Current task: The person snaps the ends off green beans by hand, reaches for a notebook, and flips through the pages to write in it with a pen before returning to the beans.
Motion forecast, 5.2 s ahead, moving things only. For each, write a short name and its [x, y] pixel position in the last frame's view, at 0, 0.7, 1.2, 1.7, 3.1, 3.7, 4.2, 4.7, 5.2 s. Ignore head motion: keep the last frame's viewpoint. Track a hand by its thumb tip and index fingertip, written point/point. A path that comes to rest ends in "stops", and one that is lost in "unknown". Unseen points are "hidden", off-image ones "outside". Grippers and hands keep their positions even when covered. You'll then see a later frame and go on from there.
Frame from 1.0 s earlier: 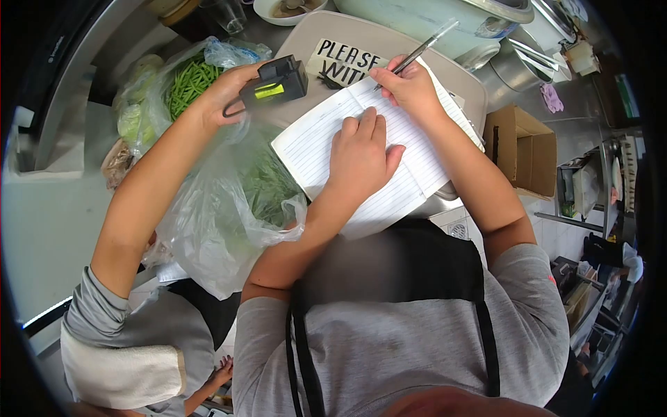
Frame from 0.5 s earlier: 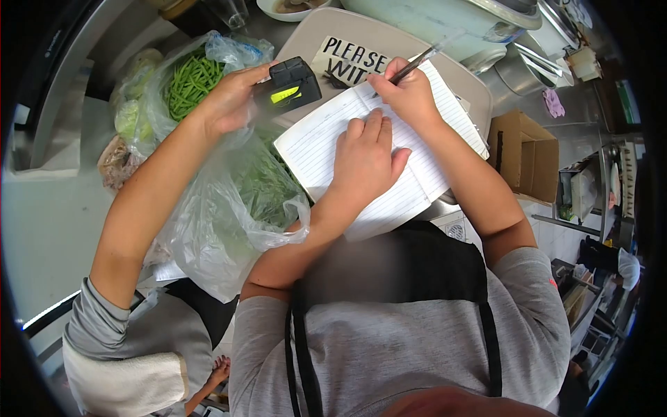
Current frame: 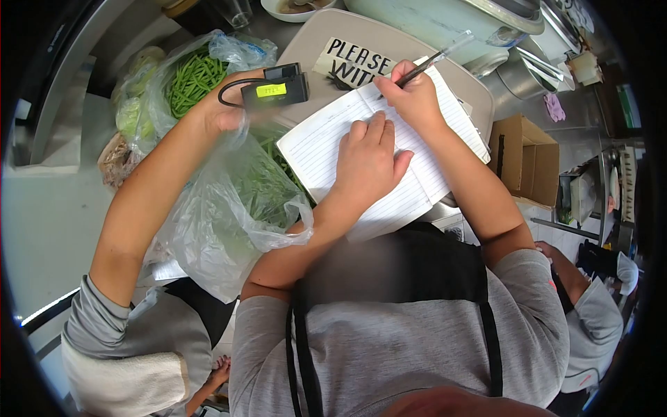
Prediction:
black and clear pen: [422, 67] [419, 72] [418, 72] [423, 69] [441, 59] [438, 62] [420, 56] [421, 63] [421, 63]
right hand: [378, 79]/[397, 86] [383, 86]/[395, 93] [383, 86]/[395, 91] [384, 84]/[396, 91] [401, 66]/[412, 75] [397, 71]/[410, 77] [378, 77]/[395, 83] stops

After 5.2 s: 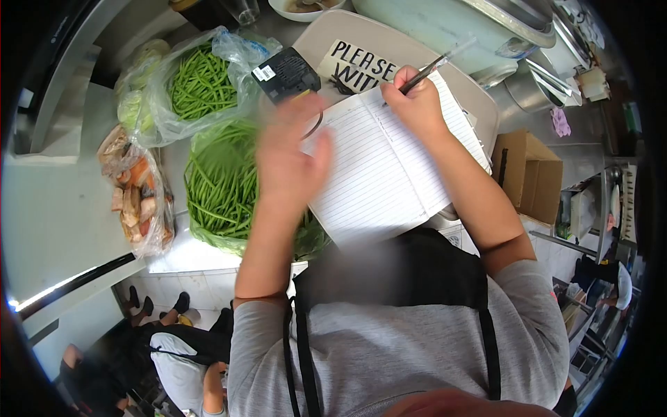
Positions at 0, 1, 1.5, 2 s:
black and clear pen: [426, 71] [427, 72] [426, 68] [412, 71]
left hand: [335, 134]/[323, 101] [405, 161]/[392, 130] [405, 161]/[391, 130] [404, 160]/[387, 126]

